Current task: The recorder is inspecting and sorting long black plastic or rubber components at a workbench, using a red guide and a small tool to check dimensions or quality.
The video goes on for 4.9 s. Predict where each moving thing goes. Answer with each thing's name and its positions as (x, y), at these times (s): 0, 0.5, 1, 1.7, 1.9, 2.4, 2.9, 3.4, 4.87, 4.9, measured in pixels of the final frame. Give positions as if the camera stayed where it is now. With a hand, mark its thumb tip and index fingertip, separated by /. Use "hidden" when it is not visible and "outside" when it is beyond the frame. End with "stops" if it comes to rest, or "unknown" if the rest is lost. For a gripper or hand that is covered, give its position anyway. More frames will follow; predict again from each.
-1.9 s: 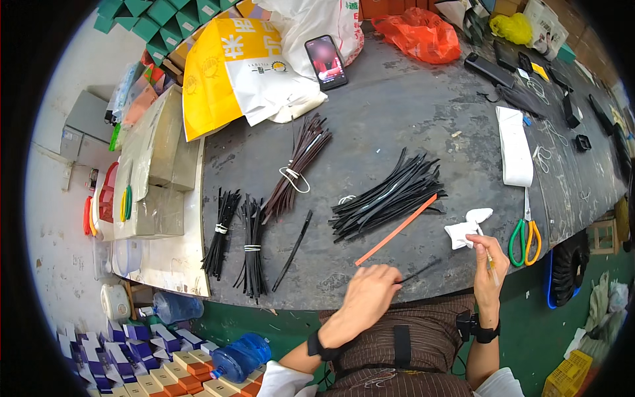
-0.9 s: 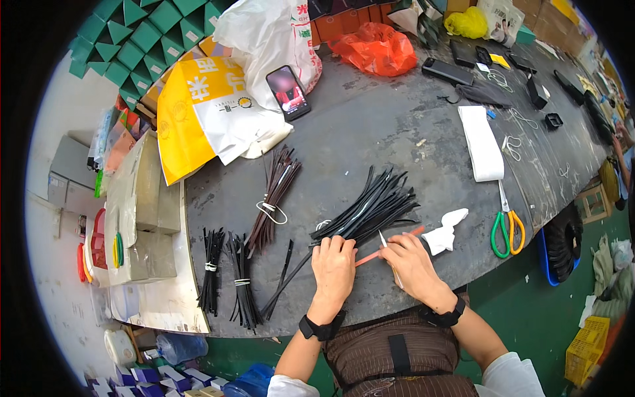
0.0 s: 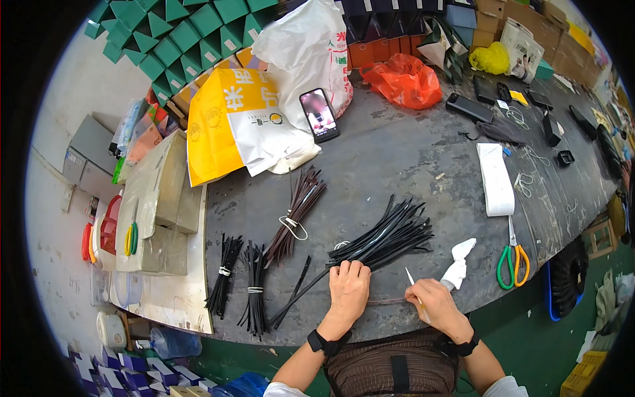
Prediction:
orange-red guide strip: (395, 301) (439, 288) (413, 295) (398, 301) stops
white and yellow marking pen: (418, 293) (470, 280) (442, 296) (414, 301) (413, 301) (418, 299) (422, 297) (457, 287) (452, 290) (443, 292)
thin black strip: hidden (400, 269) (382, 300) (390, 305) (389, 305) hidden hidden hidden hidden hidden
crumpled white cloth: (457, 265) (468, 255) (479, 262) stops
left hand: (368, 275)/(368, 271) (369, 283)/(370, 280) (376, 331)/(377, 315) (387, 334)/(375, 307) (388, 334)/(375, 306) (391, 334)/(376, 306) (394, 333)/(378, 304) (393, 332)/(389, 302) (399, 329)/(396, 298) (401, 329)/(397, 297)
right hand: (411, 299)/(411, 295) (447, 294)/(452, 286) (426, 299)/(430, 293) (403, 303)/(404, 298) (402, 304)/(404, 298) unknown

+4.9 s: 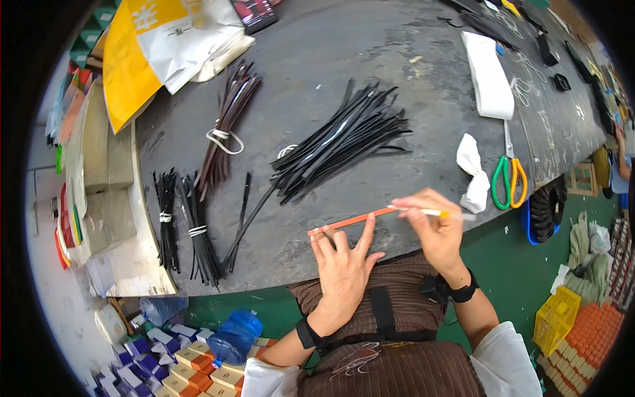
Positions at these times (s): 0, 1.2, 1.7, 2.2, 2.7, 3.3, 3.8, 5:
white and yellow marking pen: (432, 212) (336, 223) (452, 212) (436, 222) (438, 222) (427, 220) (423, 218) (440, 212)
left hand: (377, 253)/(369, 214) (375, 252)/(362, 220) (381, 255)/(372, 214) (393, 256)/(379, 216) (398, 255)/(394, 213) (398, 254)/(392, 211) (399, 254)/(392, 211) (407, 251)/(403, 209)
right hand: (404, 209)/(395, 199) (324, 227)/(324, 224) (435, 206)/(428, 202) (419, 213)/(419, 205) (419, 213)/(419, 206) (406, 214)/(407, 211) (407, 212)/(408, 212) (420, 205)/(424, 203)

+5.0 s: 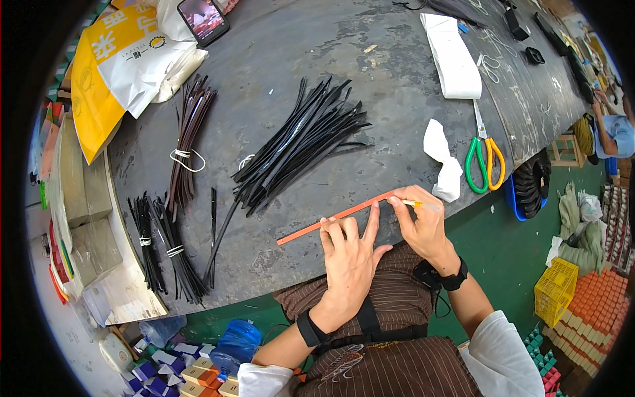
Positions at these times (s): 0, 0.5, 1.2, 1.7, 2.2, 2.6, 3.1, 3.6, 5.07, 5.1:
orange-red guide strip: (342, 214) (344, 214) (367, 225) (379, 226) (367, 227) (367, 225) (364, 222) (371, 238) (340, 216) (340, 216)
white and yellow marking pen: (413, 203) (406, 202) (423, 211) (451, 199) (445, 189) (442, 185) (442, 185) (447, 185) hidden hidden
thin black strip: hidden hidden (355, 209) (355, 217) (217, 222) (214, 230) stops
thin black strip: hidden hidden hidden hidden hidden hidden (322, 153) (344, 210) (341, 219) (341, 219)
left hand: (384, 246)/(374, 204) (382, 246)/(375, 203) (325, 236)/(316, 211) (327, 231)/(320, 227) (216, 259)/(210, 252) (301, 195)/(296, 185) (307, 176)/(303, 173) (320, 225)/(313, 219) (338, 259)/(311, 230) (338, 258)/(311, 230)
right hand: (391, 199)/(395, 196) (392, 195)/(391, 186) (399, 210)/(402, 206) (428, 204)/(434, 199) (423, 194)/(429, 187) (420, 192)/(427, 184) (420, 191)/(426, 183) (427, 193)/(434, 186) unknown

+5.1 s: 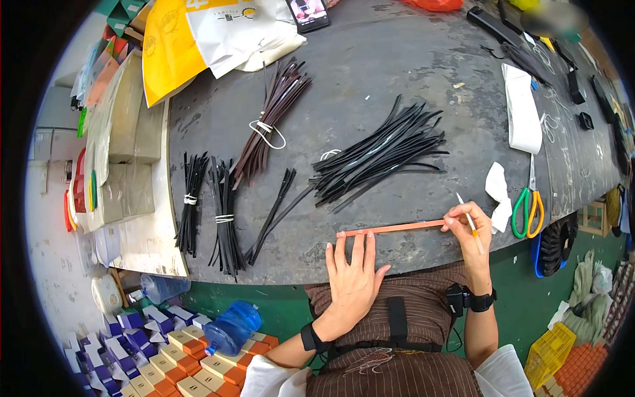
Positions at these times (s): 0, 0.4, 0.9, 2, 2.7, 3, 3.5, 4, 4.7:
white and yellow marking pen: hidden (469, 223) (467, 223) (461, 234) (458, 240) (458, 240) (464, 240) (466, 237) (367, 222)
left hand: (384, 267)/(370, 234) (385, 267)/(370, 233) (391, 267)/(384, 231) (395, 263)/(396, 226) (392, 262)/(395, 225) (395, 263)/(393, 226) (406, 267)/(396, 227) (408, 268)/(396, 226) (398, 263)/(403, 235)

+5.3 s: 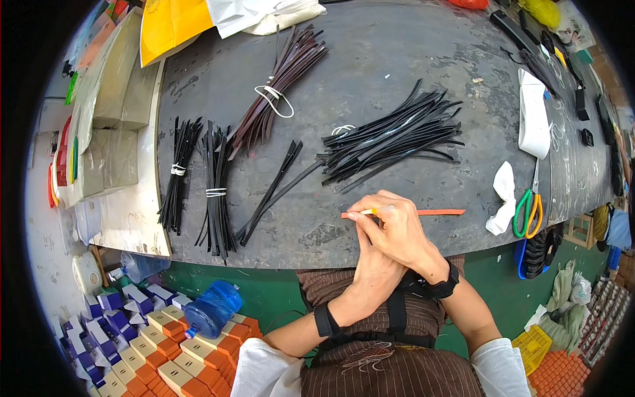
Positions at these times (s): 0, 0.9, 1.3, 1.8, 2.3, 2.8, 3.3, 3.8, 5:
white and yellow marking pen: (371, 211) (475, 221) (470, 227) (463, 231) (467, 229) (455, 215) (453, 216) (476, 219) (484, 228)
left hand: (399, 248)/(400, 214) (416, 264)/(408, 213) (410, 260)/(414, 215) (416, 260)/(415, 214) (422, 257)/(430, 213) (422, 257)/(428, 216) (422, 257)/(427, 216) (424, 258)/(433, 215) (426, 256)/(437, 214)
right hand: (353, 216)/(356, 213) (462, 207)/(463, 199) (454, 216)/(460, 207) (451, 216)/(456, 214) (455, 217)/(458, 209) (439, 212)/(439, 210) (435, 212)/(439, 212) (460, 209)/(458, 213) (465, 211)/(463, 208)

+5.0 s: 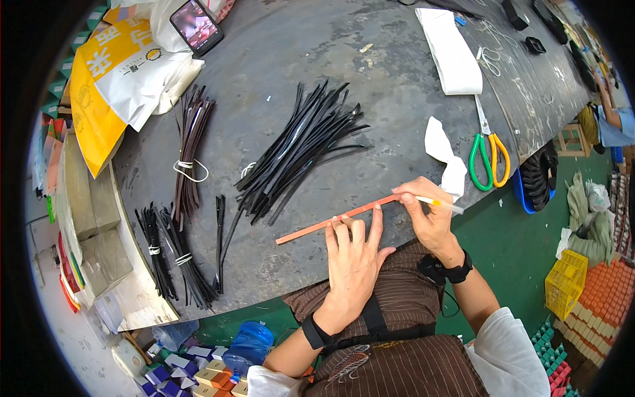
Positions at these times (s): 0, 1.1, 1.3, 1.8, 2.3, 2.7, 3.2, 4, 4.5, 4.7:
orange-red guide strip: (341, 217) (342, 217) (342, 218) (336, 220) (338, 216) (356, 179) (364, 166) (365, 162) (361, 165) (359, 164)
white and yellow marking pen: (431, 201) (408, 203) (408, 204) (408, 207) (412, 207) (440, 190) (451, 189) stops
thin black strip: hidden hidden hidden hidden (308, 234) (348, 214) (349, 226) (221, 239) stops
left hand: (387, 249)/(376, 206) (387, 249)/(376, 208) (387, 250)/(376, 208) (389, 249)/(375, 205) (370, 237)/(360, 200) (344, 233)/(333, 216) (338, 233)/(330, 230) (261, 222)/(255, 219) (302, 190)/(297, 182) (305, 196)/(303, 188)
right hand: (399, 193)/(398, 191) (386, 201)/(389, 202) (386, 202)/(389, 202) (391, 205)/(389, 197) (392, 204)/(393, 202) (410, 188)/(418, 184) (420, 183)/(429, 179) stops

